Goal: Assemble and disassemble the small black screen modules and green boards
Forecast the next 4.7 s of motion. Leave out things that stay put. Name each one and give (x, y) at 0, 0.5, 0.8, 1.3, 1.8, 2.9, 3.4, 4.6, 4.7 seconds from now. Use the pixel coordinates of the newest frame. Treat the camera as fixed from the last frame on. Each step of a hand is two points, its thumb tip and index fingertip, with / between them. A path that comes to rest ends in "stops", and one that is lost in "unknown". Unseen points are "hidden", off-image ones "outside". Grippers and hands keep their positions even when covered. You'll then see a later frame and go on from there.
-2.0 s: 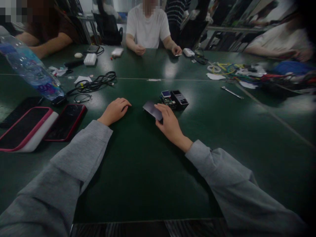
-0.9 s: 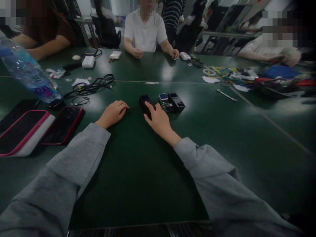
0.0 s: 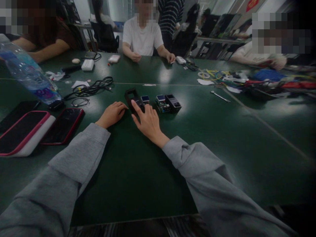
left hand: (124, 111)/(128, 109) (122, 106)/(124, 103) (132, 114)/(133, 107) (132, 115)/(136, 106) (131, 112)/(132, 101) (133, 117)/(126, 114) (131, 115)/(127, 114) stops
right hand: (134, 115)/(133, 100) (128, 116)/(130, 105) (144, 111)/(142, 104) (146, 117)/(142, 105) (148, 114)/(146, 107) (165, 113)/(162, 106) (164, 114)/(161, 106) (175, 109)/(174, 105) (175, 110)/(174, 105)

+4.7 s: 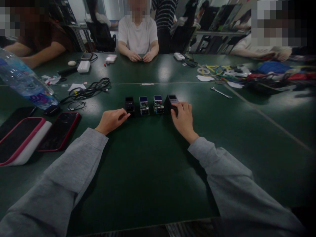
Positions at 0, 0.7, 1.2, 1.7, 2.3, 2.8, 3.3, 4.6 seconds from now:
left hand: (129, 116)/(124, 116) (128, 116)/(124, 117) (128, 116)/(124, 117) (127, 115)/(123, 116) (127, 115)/(123, 117) (127, 115)/(123, 117) (120, 108)/(121, 107) (129, 114)/(128, 107)
right hand: (174, 109)/(172, 104) (169, 112)/(167, 105) (164, 116)/(163, 106) (177, 106)/(175, 100) (175, 107)/(174, 102) stops

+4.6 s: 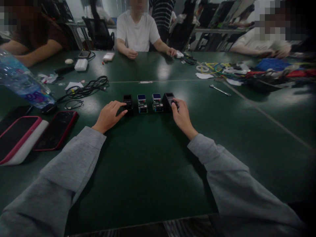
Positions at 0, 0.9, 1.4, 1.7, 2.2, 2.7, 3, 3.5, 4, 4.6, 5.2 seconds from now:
black module shell: (170, 101) (170, 101) (170, 101) (171, 102) (171, 102) (171, 102) (170, 102) (168, 101) (172, 103) (174, 103) (219, 122)
left hand: (127, 112)/(126, 105) (120, 106)/(121, 100) (120, 110)/(121, 106) (120, 110)/(121, 106) (120, 110)/(117, 96) (120, 110)/(120, 106) stops
right hand: (174, 103)/(172, 100) (174, 103)/(173, 99) (166, 109)/(169, 96) (150, 123)/(146, 112) (148, 126)/(147, 110) (150, 123)/(146, 118) (171, 105)/(173, 95) (175, 103)/(175, 100) (173, 104)/(177, 101) (172, 106)/(179, 100) unknown

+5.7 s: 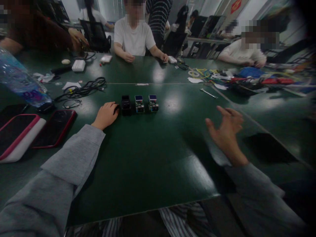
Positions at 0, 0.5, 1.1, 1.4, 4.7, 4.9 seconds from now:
black module shell: (269, 147) (269, 147) (269, 147) (269, 147) (199, 125) (201, 122)
green circuit board with screen: (153, 103) (155, 104) (156, 106) (156, 105) (201, 122) (201, 121)
smartphone in red case: (55, 128) (55, 128) (55, 128) (55, 128) (65, 119) (66, 120)
left hand: (118, 110)/(119, 106) (119, 110)/(119, 106) (119, 110)/(119, 106) (118, 110)/(119, 106) (72, 122)/(68, 114) (74, 121)/(63, 112)
right hand: (207, 120)/(219, 107) (155, 111)/(155, 108) (158, 107)/(162, 104) (162, 106)/(162, 103) (199, 127)/(201, 119) (183, 123)/(183, 112)

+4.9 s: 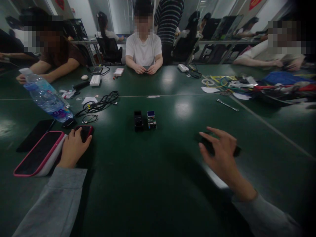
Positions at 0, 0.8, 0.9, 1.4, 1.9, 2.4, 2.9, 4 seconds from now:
smartphone in red case: (84, 135) (76, 142) (76, 142) (77, 143) (76, 147) stops
right hand: (199, 145)/(199, 134) (83, 127)/(82, 132) (84, 127)/(82, 132) (89, 130)/(85, 133) (142, 146)/(138, 139) (158, 134)/(155, 129) (155, 138)/(150, 134) (155, 142)/(148, 140)

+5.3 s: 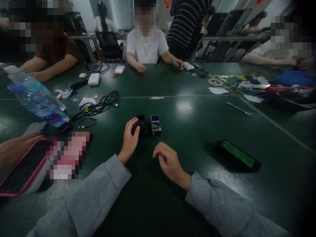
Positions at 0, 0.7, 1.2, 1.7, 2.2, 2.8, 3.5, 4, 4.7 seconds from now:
black module shell: (236, 160) (236, 160) (217, 151) (165, 165) (157, 158) stops
green circuit board with screen: (238, 153) (238, 153) (220, 146) (164, 163) (155, 156) stops
left hand: (138, 127)/(139, 120) (137, 127)/(139, 120) (137, 127)/(139, 121) (138, 127)/(140, 121) (138, 127)/(141, 122) (139, 127)/(141, 123) (140, 128)/(141, 123) (137, 126)/(135, 124) (139, 127)/(132, 136)
right hand: (160, 152)/(154, 157) (226, 141)/(232, 132) (215, 156)/(223, 142) (171, 170)/(164, 151) (165, 138)/(161, 130) (156, 136)/(154, 129) (157, 138)/(157, 131) stops

